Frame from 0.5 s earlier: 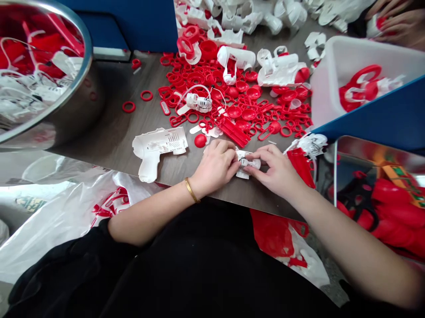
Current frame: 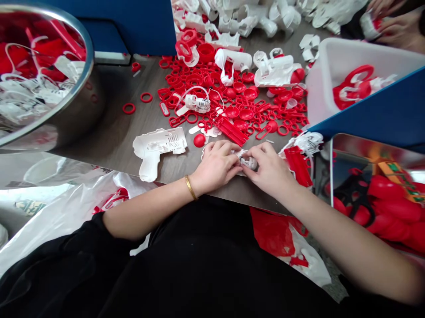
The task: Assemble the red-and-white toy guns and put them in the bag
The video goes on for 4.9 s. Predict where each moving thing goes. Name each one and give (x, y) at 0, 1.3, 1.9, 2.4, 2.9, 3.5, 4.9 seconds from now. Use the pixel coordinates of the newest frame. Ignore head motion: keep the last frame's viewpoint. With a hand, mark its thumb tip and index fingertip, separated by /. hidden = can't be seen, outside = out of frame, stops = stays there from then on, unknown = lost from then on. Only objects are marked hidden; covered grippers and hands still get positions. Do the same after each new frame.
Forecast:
half-assembled red-and-white toy gun: (242, 161) (226, 163) (225, 163) (226, 165) (202, 172) (158, 142) (158, 142)
white toy gun shell half: (157, 148) (157, 148) (157, 148) (157, 148) (156, 145) (225, 167) (224, 171)
white motor unit wired to red battery holder: (200, 104) (200, 104) (200, 104) (200, 104) (200, 104) (207, 108) (217, 132)
red ring trigger: hidden (253, 130) (230, 176) (230, 177) (203, 166) (167, 152) (167, 152)
left hand: (243, 168)/(237, 166) (240, 163)/(238, 147) (233, 161)/(228, 151) (232, 163)/(228, 152) (171, 151)/(159, 124) (233, 183)/(229, 146) (220, 128)/(219, 120)
right hand: (244, 165)/(245, 157) (257, 131)/(255, 133) (234, 177)/(236, 181) (235, 180)/(234, 184) (207, 176)/(209, 148) (226, 118)/(221, 119) (223, 158)/(228, 159)

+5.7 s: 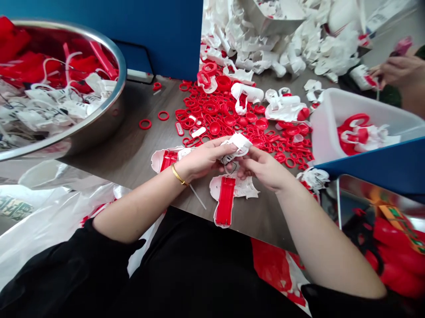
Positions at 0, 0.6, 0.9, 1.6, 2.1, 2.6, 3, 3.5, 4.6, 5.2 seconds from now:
white toy gun shell half: (230, 191) (230, 191) (230, 191) (232, 194) (232, 196) (238, 196) (233, 192) (231, 193) (231, 190) (232, 188)
white motor unit wired to red battery holder: (234, 150) (244, 170) (246, 169) (250, 175) (250, 176) (256, 187) (248, 190) (245, 193) (250, 183) (248, 185)
left hand: (239, 147)/(242, 150) (253, 181)/(248, 167) (258, 173)/(248, 166) (253, 178)/(247, 168) (252, 177)/(246, 168) (250, 204)/(256, 173) (236, 201)/(237, 179) (235, 202)/(234, 181) (240, 195)/(236, 180) (240, 191)/(233, 180)
right hand: (239, 162)/(233, 151) (248, 191)/(247, 188) (255, 189)/(250, 189) (251, 197)/(252, 195) (249, 194)/(248, 195) (254, 194)/(260, 167) (254, 200)/(258, 184) (247, 201)/(237, 180) (257, 191)/(254, 179) (257, 188)/(254, 180)

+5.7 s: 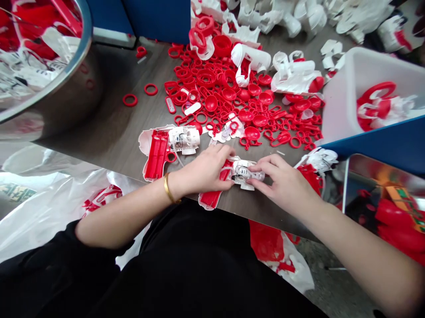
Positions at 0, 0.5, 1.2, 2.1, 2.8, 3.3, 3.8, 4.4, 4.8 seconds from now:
white toy gun shell half: (224, 175) (228, 166) (227, 163) (222, 168) (224, 167) (219, 163) (226, 155) (222, 160) (224, 164)
white motor unit wired to red battery holder: (243, 171) (246, 168) (248, 167) (246, 165) (242, 156) (240, 155) (246, 145) (241, 151) (244, 156)
red ring trigger: hidden hidden hidden (247, 142) (236, 175) (247, 183) hidden hidden hidden
red ring trigger: hidden hidden hidden hidden hidden hidden hidden (274, 144) (233, 177)
left hand: (234, 182)/(236, 160) (226, 179)/(221, 174) (244, 194)/(244, 179) (245, 171)/(241, 156) (232, 167)/(233, 159) (227, 163)/(231, 154) (236, 150)/(240, 142) (219, 155)/(231, 149) (233, 159)/(231, 155)
right hand: (251, 176)/(250, 168) (249, 178)/(252, 169) (244, 173)/(249, 165) (259, 145)/(256, 143) (231, 184)/(233, 184) (235, 183)/(235, 180) (249, 170)/(253, 170) (266, 150)/(266, 155) (234, 174)/(230, 180)

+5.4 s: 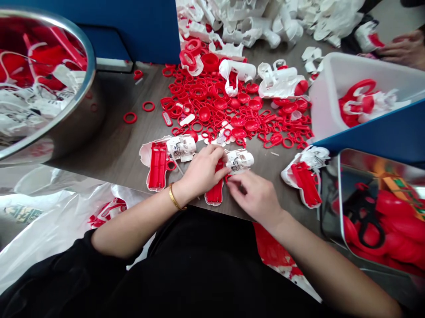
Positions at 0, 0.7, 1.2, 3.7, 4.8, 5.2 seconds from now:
white toy gun shell half: (220, 170) (207, 161) (182, 147) (171, 125) (161, 140) (161, 140)
white motor unit wired to red battery holder: (237, 161) (226, 155) (199, 139) (191, 114) (177, 132) (177, 132)
red ring trigger: (228, 178) (213, 172) (184, 153) hidden (176, 150) (176, 150)
half-assembled red-and-white toy gun: (305, 173) (266, 167) (288, 150) stops
white toy gun shell half: hidden hidden hidden (258, 35) (226, 210) (228, 190)
left hand: (228, 169)/(224, 163) (215, 160)/(216, 156) (185, 140)/(190, 137) (188, 124)/(195, 112) (221, 179)/(220, 173) (131, 105)/(138, 92)
right hand: (229, 182)/(229, 183) (244, 173)/(264, 147) (250, 160)/(258, 143) (255, 58)/(267, 58) (228, 214)/(215, 186) (221, 174)/(211, 172)

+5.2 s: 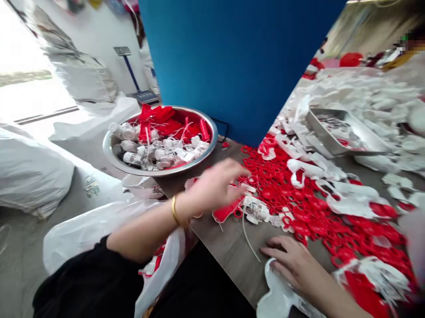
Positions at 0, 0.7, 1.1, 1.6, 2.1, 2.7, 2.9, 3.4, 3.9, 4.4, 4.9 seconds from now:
white toy gun shell half: (282, 292) (280, 280) (278, 270) (265, 270) (277, 269) (280, 270) (280, 270) (280, 270) (280, 270) (285, 279) (282, 275)
white motor unit wired to red battery holder: hidden (166, 84) (297, 118) (291, 230) (286, 234) (330, 211) (295, 247) (289, 233) (300, 239) (315, 266) (310, 259)
left hand: (240, 183)/(244, 174) (166, 82)/(175, 85) (273, 119)/(290, 129) (288, 237)/(293, 224) (286, 240)/(290, 228) (315, 218)/(320, 211) (284, 232)/(298, 236) (288, 243)/(291, 234) (306, 259)/(306, 247) (321, 282)/(325, 254) (315, 271)/(314, 238)

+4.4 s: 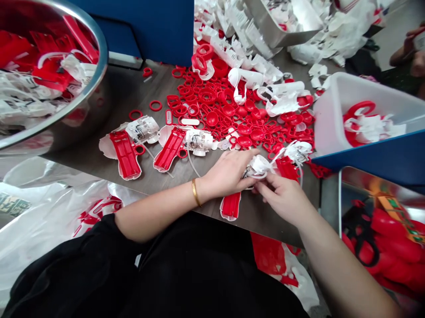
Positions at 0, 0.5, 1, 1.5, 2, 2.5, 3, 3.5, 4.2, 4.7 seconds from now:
white toy gun shell half: (234, 189) (231, 188) (227, 189) (227, 190) (230, 184) (228, 183) (228, 181) (227, 180) (226, 181) (224, 176)
white motor unit wired to red battery holder: (256, 168) (251, 164) (249, 165) (254, 181) (242, 185) (246, 183) (248, 179) (246, 178) (244, 179) (249, 183)
left hand: (259, 178)/(263, 155) (255, 172)/(254, 145) (252, 173)/(251, 147) (256, 191)/(267, 164) (235, 190)/(235, 170) (236, 191)/(231, 169) (236, 188)/(229, 170) (238, 183)/(228, 166) (235, 187)/(229, 167) (246, 189)/(239, 187)
right hand: (255, 183)/(252, 185) (245, 181)/(248, 181) (245, 185)/(247, 188) (242, 187)/(248, 181) (246, 191)/(235, 169) (247, 191)/(242, 176) (250, 183)/(250, 163) (252, 181)/(248, 171) (247, 184)/(246, 174) (245, 188)/(246, 178)

